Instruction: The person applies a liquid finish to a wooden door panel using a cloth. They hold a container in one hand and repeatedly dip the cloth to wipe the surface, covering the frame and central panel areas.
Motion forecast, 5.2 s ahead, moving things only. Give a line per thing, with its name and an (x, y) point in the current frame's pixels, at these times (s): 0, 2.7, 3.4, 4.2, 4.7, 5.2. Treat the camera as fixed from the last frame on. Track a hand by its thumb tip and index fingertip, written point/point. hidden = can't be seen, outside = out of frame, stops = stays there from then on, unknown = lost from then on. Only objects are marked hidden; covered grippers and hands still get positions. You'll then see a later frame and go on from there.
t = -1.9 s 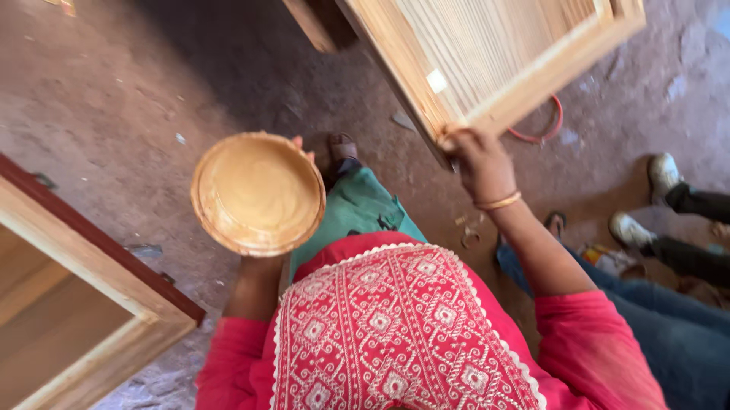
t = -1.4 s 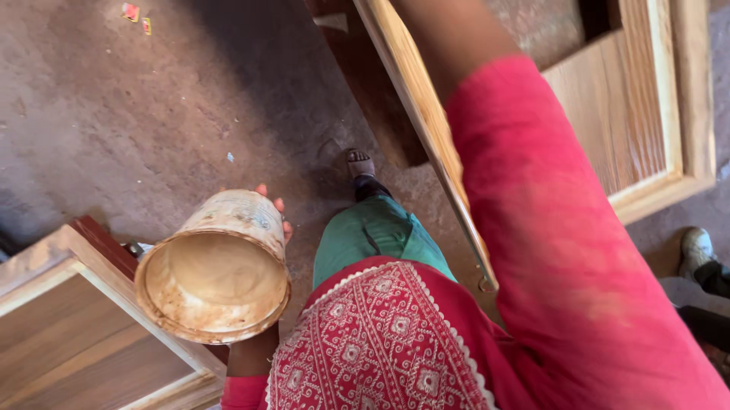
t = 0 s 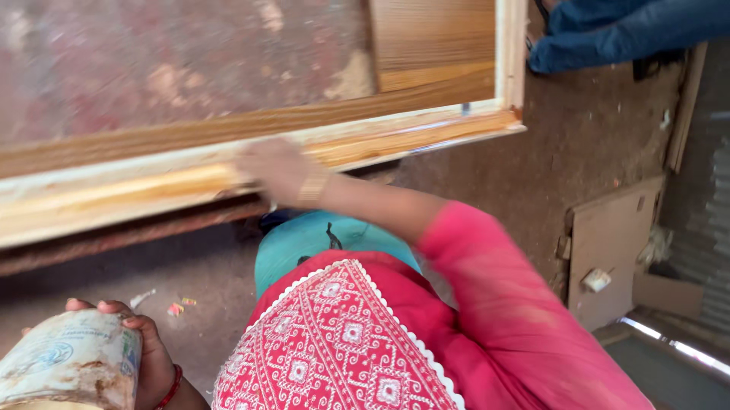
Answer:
stained white plastic container: (71, 370) (271, 281) (261, 265) (233, 268) (231, 256) (212, 262)
small finish-soaked cloth: (234, 173) hidden (501, 128) (499, 115) outside outside
left hand: (52, 368)/(56, 331) (254, 244)/(254, 216) (240, 234)/(240, 201) (232, 225)/(239, 190) (228, 229)/(230, 199) (199, 229)/(199, 192)
right hand: (257, 182)/(245, 170) (492, 12)/outside (511, 135)/(502, 130) (513, 122)/(506, 113) outside outside

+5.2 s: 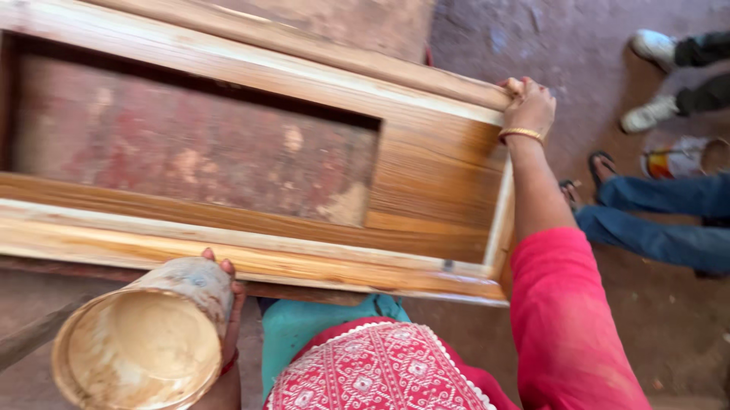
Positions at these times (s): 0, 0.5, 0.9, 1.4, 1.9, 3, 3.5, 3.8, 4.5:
stained white plastic container: (146, 336) (12, 329) (38, 296) (141, 265) (137, 269) (81, 325) outside outside outside
small finish-soaked cloth: (513, 88) (177, 0) outside (448, 85) (544, 116) (411, 56) hidden hidden outside
left hand: (155, 299)/(173, 266) (1, 294)/(24, 273) (14, 293)/(20, 275) (127, 258)/(141, 246) (130, 259)/(142, 238) (76, 284)/(94, 255) outside outside outside
right hand: (517, 92)/(520, 79) (182, 8)/outside (128, 22)/(116, 5) (446, 116)/(432, 104) (534, 134)/(530, 126) (414, 67)/(413, 48) outside outside outside

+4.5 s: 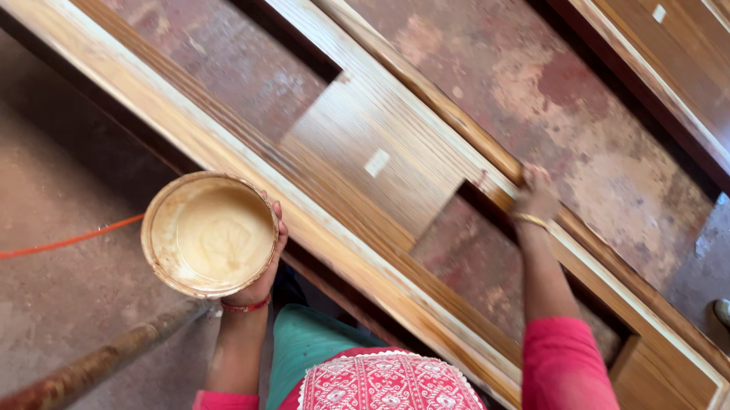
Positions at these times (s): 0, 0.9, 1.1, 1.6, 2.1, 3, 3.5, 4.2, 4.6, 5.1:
stained white plastic container: (212, 235) (71, 192) (98, 187) (216, 190) (169, 238) (247, 242) (249, 182) (221, 122) (163, 99) outside
small finish-soaked cloth: (529, 174) (361, 33) outside hidden hidden (215, 273) (245, 218) (265, 29) (350, 39) outside
left hand: (203, 232)/(238, 197) (72, 165)/(130, 137) (84, 156)/(144, 125) (146, 207)/(194, 159) (102, 289)/(136, 235) (184, 260)/(219, 227) (194, 191)/(236, 166) (178, 110)/(222, 97) (134, 81)/(173, 73) outside
right hand: (530, 177)/(529, 159) outside (321, 26)/(312, 4) (443, 124)/(438, 118) unknown

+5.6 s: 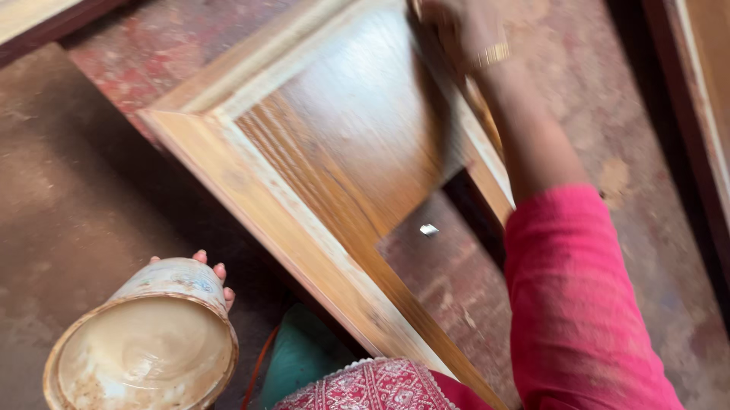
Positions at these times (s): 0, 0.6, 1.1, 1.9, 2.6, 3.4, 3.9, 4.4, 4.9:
stained white plastic container: (146, 339) (191, 356) (96, 363) (86, 346) (61, 348) (56, 380) (42, 401) (51, 407) outside
small finish-soaked cloth: (518, 178) (579, 289) (456, 41) outside (316, 21) (307, 46) (219, 61) (328, 221) (240, 54)
left hand: (159, 257)/(199, 254) (208, 314)/(223, 290) (109, 290)/(138, 269) (88, 288)/(109, 268) (51, 304)/(96, 282) (16, 348)/(35, 298) (5, 378)/(25, 318) (9, 387)/(30, 326) outside/(13, 334)

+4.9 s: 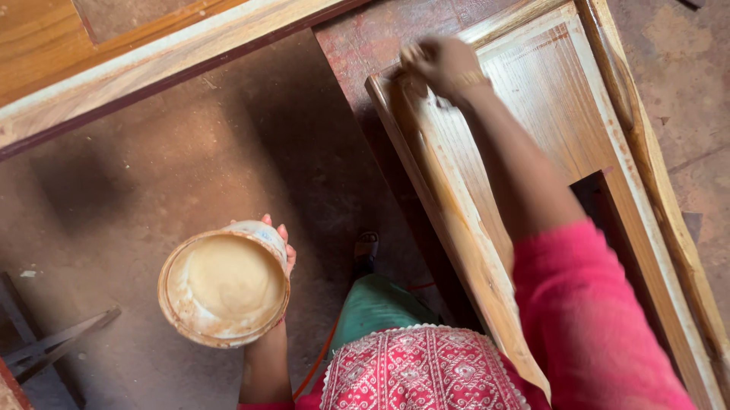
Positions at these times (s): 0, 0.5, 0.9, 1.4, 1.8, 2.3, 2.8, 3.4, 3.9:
stained white plastic container: (225, 285) (228, 272) (221, 272) (222, 272) (243, 275) (231, 273) (259, 269) (333, 241) (438, 246)
small finish-soaked cloth: (413, 56) (431, 63) (382, 73) (498, 338) (459, 265) (390, 136) outside (445, 313) outside
left hand: (214, 256)/(230, 223) (223, 246)/(239, 213) (219, 245)/(236, 210) (236, 250)/(257, 213) (246, 252)/(271, 218) (233, 248)/(264, 214) (280, 261)/(315, 224) (347, 223)/(377, 209) (453, 248)/(479, 256)
right hand: (408, 59)/(410, 54) (420, 74)/(422, 65) (399, 85)/(392, 65) (503, 360)/(490, 335) (461, 277)/(459, 257) (407, 152)/(409, 157) outside (436, 333)/(439, 328) outside

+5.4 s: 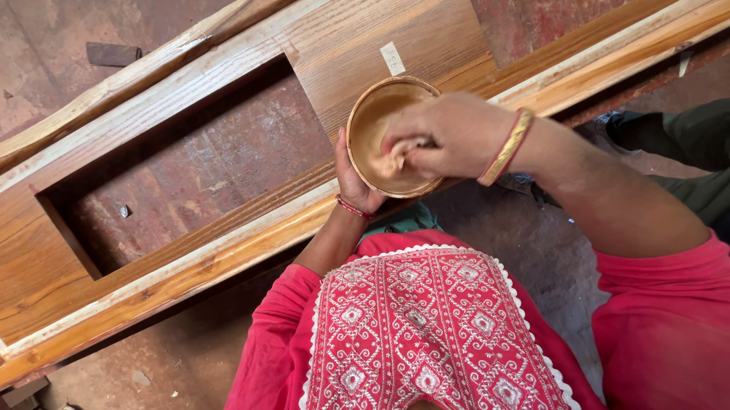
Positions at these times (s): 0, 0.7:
small finish-soaked cloth: (399, 157) (422, 114)
right hand: (410, 160)/(388, 147) (448, 109)/(421, 91)

